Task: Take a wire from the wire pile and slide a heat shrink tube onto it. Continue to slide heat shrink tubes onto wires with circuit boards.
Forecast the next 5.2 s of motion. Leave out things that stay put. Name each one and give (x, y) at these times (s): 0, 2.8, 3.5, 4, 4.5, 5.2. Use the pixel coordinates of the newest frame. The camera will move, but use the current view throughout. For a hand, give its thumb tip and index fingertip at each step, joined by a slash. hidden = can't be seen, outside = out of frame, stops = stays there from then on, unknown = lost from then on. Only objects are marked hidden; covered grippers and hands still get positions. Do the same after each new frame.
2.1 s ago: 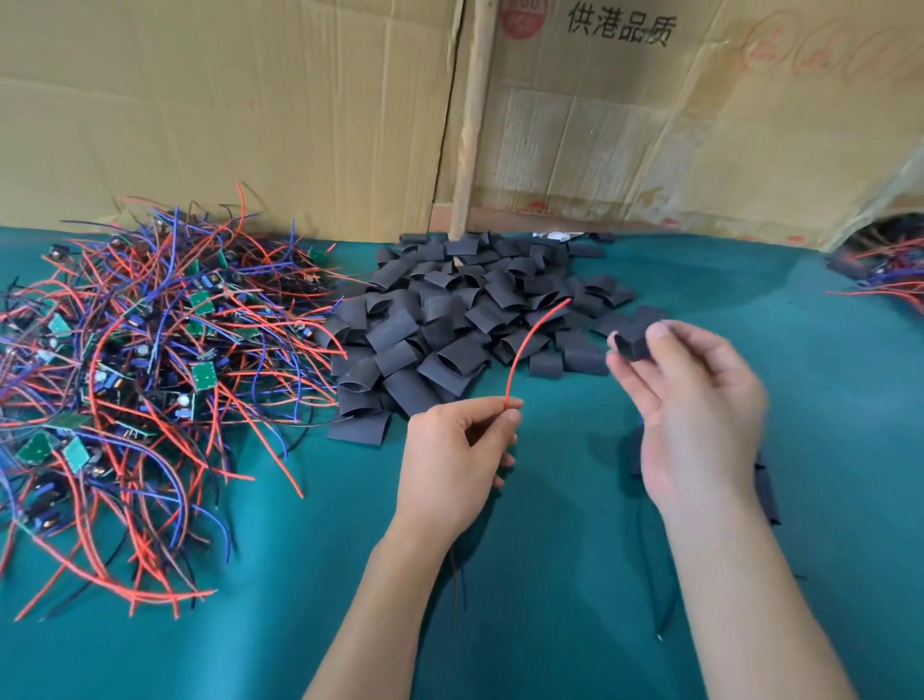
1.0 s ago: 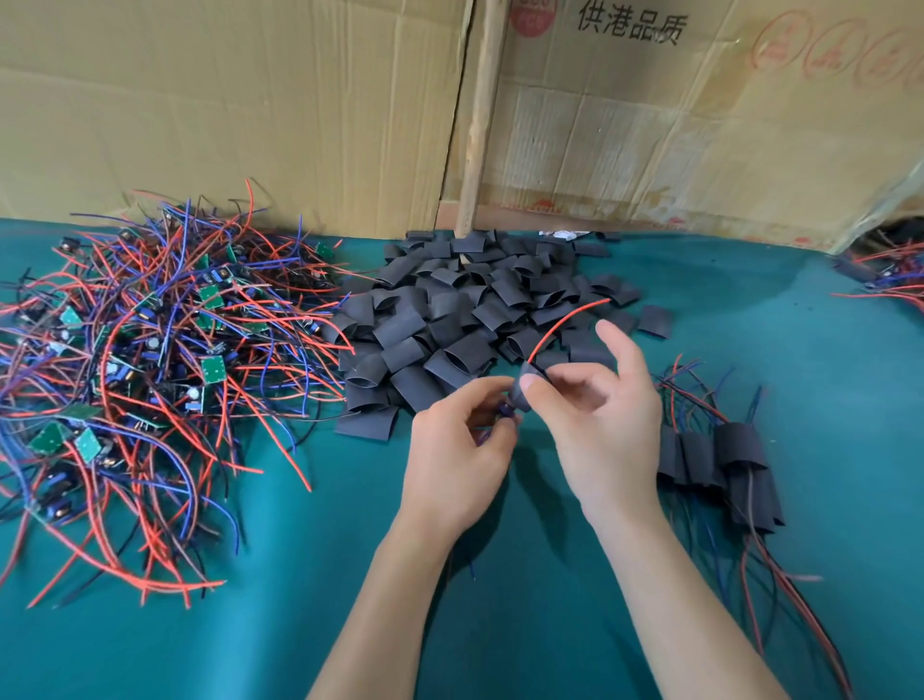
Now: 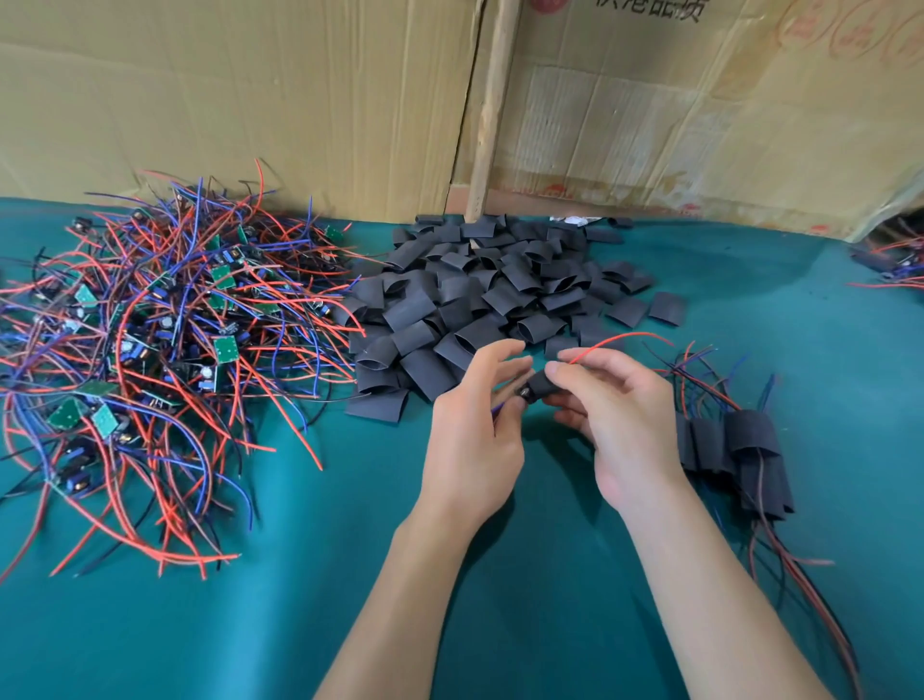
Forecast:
black heat shrink tube: (544, 382) (704, 412) (704, 412) (704, 412) (704, 412) hidden
circuit board with wires: hidden (408, 273) (500, 389) (485, 387) (483, 385) (490, 380)
black heat shrink tube: hidden hidden hidden (560, 356) (508, 388) (639, 323)
left hand: (507, 404)/(520, 350) (483, 382)/(502, 365) (503, 365)/(534, 378) (480, 380)/(503, 368) (483, 380)/(512, 370) (484, 384)/(517, 376)
right hand: (549, 369)/(555, 359) (406, 259)/(401, 261) (514, 396)/(497, 385) (546, 354)/(559, 337) (517, 373)/(508, 364) (641, 331)/(661, 313)

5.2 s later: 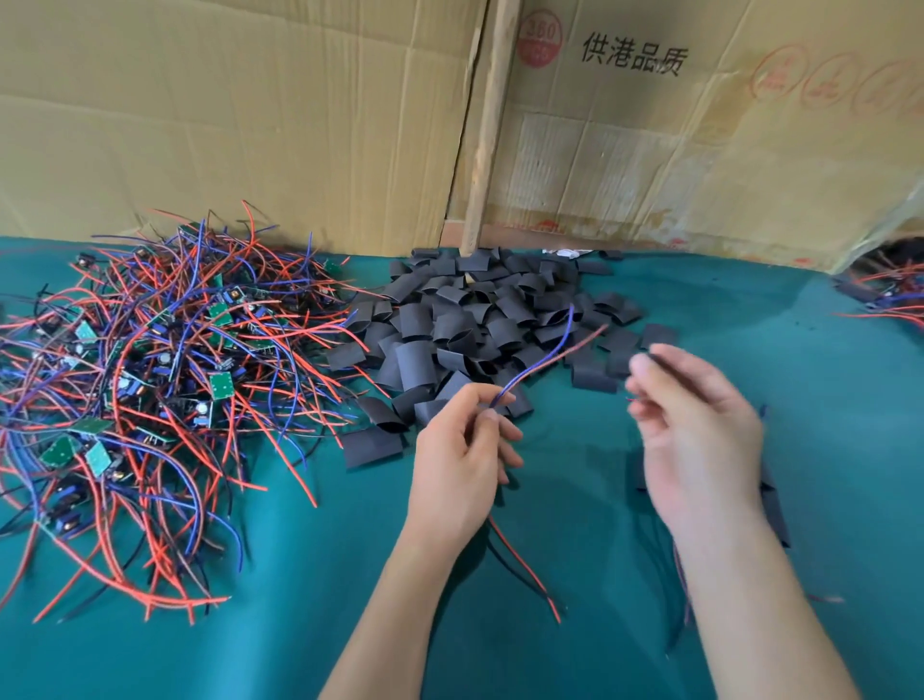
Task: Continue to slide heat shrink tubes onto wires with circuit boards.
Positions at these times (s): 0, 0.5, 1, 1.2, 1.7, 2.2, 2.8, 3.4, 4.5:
circuit board with wires: (485, 416) (504, 433) (514, 438) (511, 435) (510, 448) (511, 440) (493, 435) (491, 436) (503, 440)
black heat shrink tube: (630, 361) (649, 363) (642, 373) (629, 382) (593, 384) (561, 397) (567, 400) (556, 401) (507, 415)
left hand: (479, 419)/(511, 412) (501, 429)/(538, 426) (500, 444)/(546, 434) (496, 439)/(541, 430) (545, 435)/(549, 445) (538, 426)/(541, 425) (518, 415)/(531, 426) (530, 418)/(536, 416) (502, 440)/(525, 396)
right hand: (632, 368)/(651, 351) (660, 361)/(678, 359) (655, 366)/(671, 361) (640, 374)/(657, 366) (609, 382)/(623, 371) (568, 389)/(588, 371) (571, 392)/(593, 378) (563, 392)/(584, 380) (503, 429)/(516, 410)

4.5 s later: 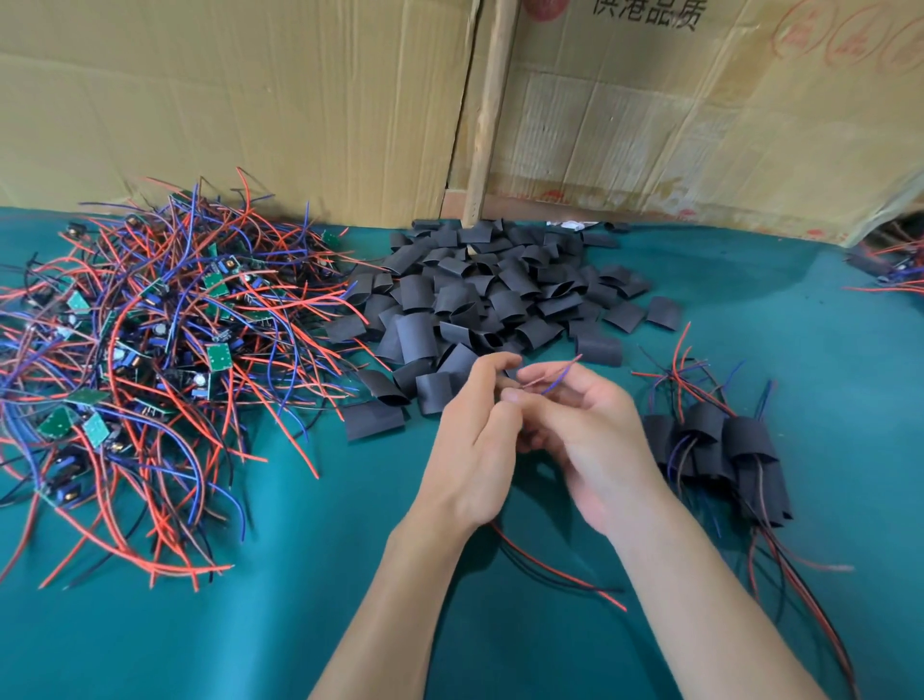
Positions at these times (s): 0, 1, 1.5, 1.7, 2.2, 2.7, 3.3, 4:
circuit board with wires: (505, 411) (536, 453) (531, 439) (522, 436) (535, 449) (540, 445) (503, 396) (510, 380)
black heat shrink tube: (510, 387) (549, 418) (543, 415) (531, 412) (540, 422) (537, 416) (479, 375) (478, 369)
left hand: (504, 411)/(529, 368) (547, 385)/(592, 394) (541, 384)/(592, 392) (527, 379)/(579, 382) (546, 388)/(578, 398) (540, 397)/(553, 393) (483, 360)/(482, 356) (490, 361)/(499, 362)
right hand: (506, 401)/(519, 382) (606, 334)/(579, 338) (621, 331)/(595, 332) (598, 344)/(572, 342) (616, 335)/(595, 336) (598, 336)/(591, 313) (498, 415)/(503, 404) (523, 393)/(519, 377)

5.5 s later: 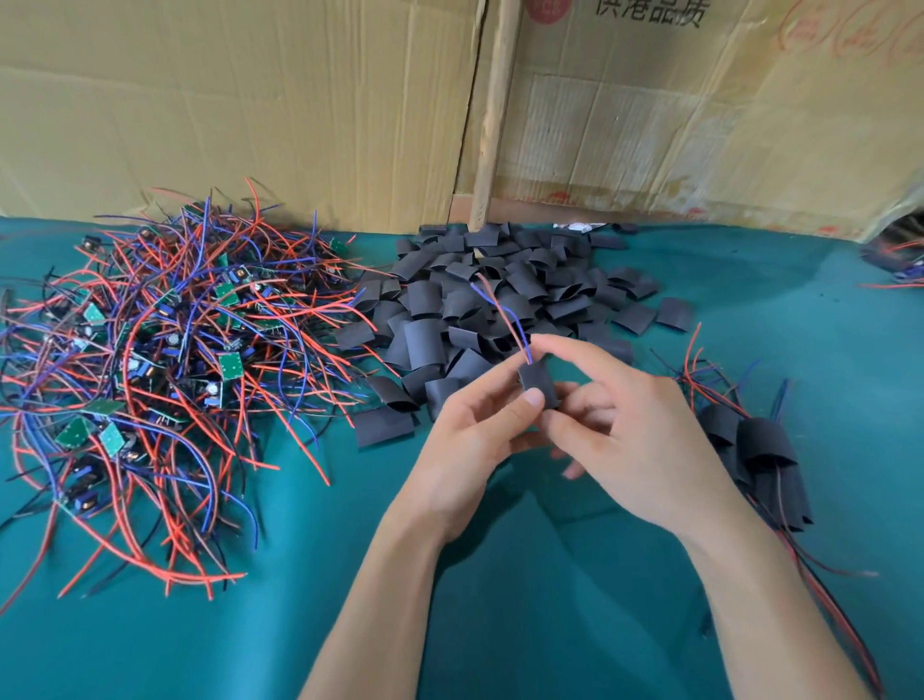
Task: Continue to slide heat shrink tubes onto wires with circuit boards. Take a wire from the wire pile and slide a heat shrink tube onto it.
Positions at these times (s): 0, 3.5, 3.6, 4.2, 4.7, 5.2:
circuit board with wires: hidden (486, 410) (492, 409) (495, 405) (493, 405) (517, 422)
black heat shrink tube: hidden (548, 391) (549, 390) (536, 382) (512, 376) (691, 321)
left hand: (537, 392)/(553, 359) (500, 392)/(516, 384) (501, 388)/(514, 385) (500, 382)/(508, 389) (508, 389)/(514, 392) (537, 414)/(548, 423)
right hand: (547, 415)/(530, 343) (523, 397)/(526, 368) (525, 392)/(530, 367) (556, 392)/(555, 386) (500, 406)/(512, 361) (706, 317)/(713, 334)

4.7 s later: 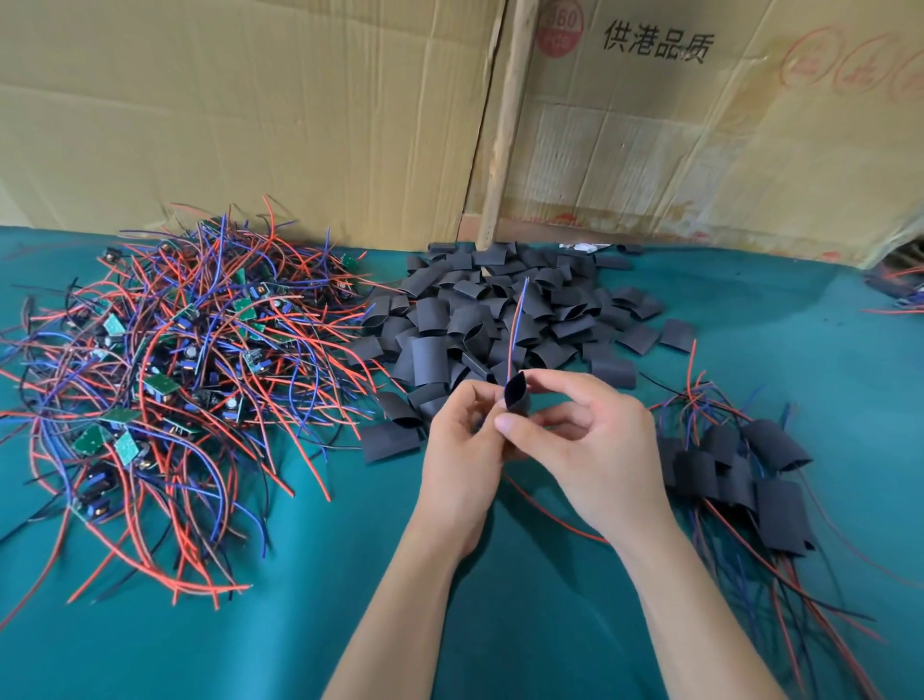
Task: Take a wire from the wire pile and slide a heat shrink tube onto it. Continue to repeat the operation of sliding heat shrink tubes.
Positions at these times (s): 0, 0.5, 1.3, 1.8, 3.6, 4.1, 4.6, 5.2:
circuit board with wires: (498, 421) (521, 439) (515, 432) (541, 420) hidden hidden hidden hidden
black heat shrink tube: (517, 394) (694, 344) (532, 410) (562, 397) hidden hidden hidden hidden
circuit board with wires: hidden hidden hidden hidden hidden (274, 362) (474, 340) (497, 415)
left hand: (512, 407)/(518, 409) (541, 432)/(551, 441) (512, 462)/(533, 381) (538, 430)/(529, 422) unknown
right hand: (505, 423)/(517, 379) (708, 341)/(715, 358) (531, 409)/(530, 406) (566, 385)/(569, 391) (299, 378)/(291, 362) (275, 362)/(273, 352) (482, 342)/(462, 332) (531, 400)/(523, 371)

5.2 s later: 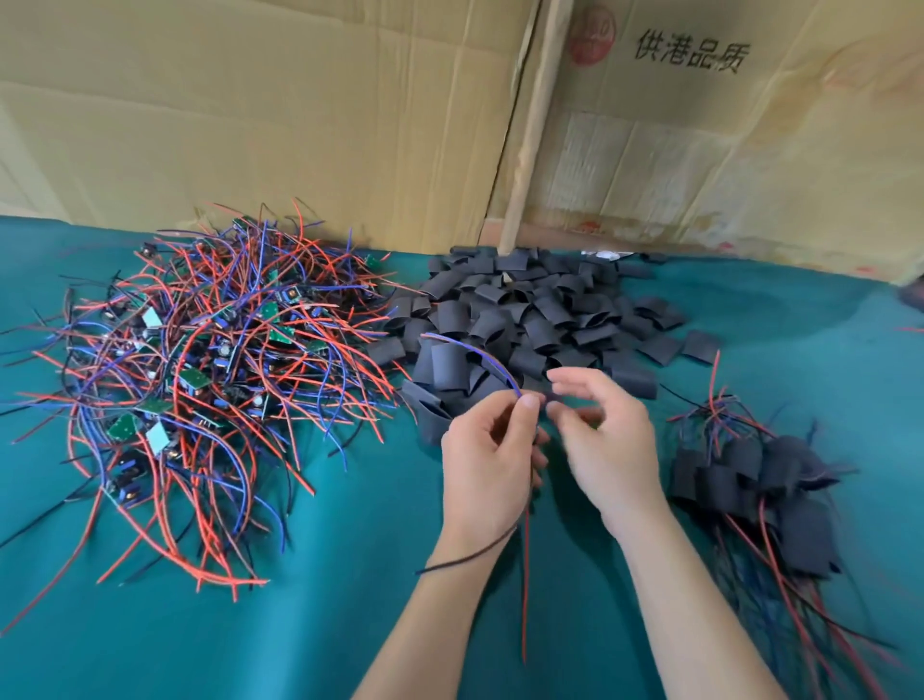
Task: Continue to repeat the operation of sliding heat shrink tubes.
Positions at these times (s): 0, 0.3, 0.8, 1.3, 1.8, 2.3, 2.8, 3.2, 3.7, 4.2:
circuit board with wires: (517, 421) (504, 424) (522, 427) (553, 444) (557, 446) (557, 443) (557, 444) (550, 434) (560, 424) (562, 419)
black heat shrink tube: hidden (540, 401) (535, 410) (694, 352) (658, 363) (693, 359) (665, 374) (654, 380) (595, 402) (589, 400)
left hand: (528, 399)/(549, 422) (513, 399)/(524, 419) (519, 416)/(541, 411) (563, 436)/(579, 422) (564, 440)/(577, 433) (567, 434)/(575, 426) (566, 438)/(574, 432) (559, 424)/(567, 424) (554, 443)/(559, 399) (556, 423)/(551, 414)
right hand: (551, 407)/(544, 378) (535, 413)/(541, 386) (529, 423)/(541, 419) (688, 348)/(721, 336) (638, 361)/(683, 346) (685, 349)/(737, 353) (651, 368)/(692, 358) (642, 372)/(675, 360) (581, 398)/(606, 384) (580, 398)/(595, 383)

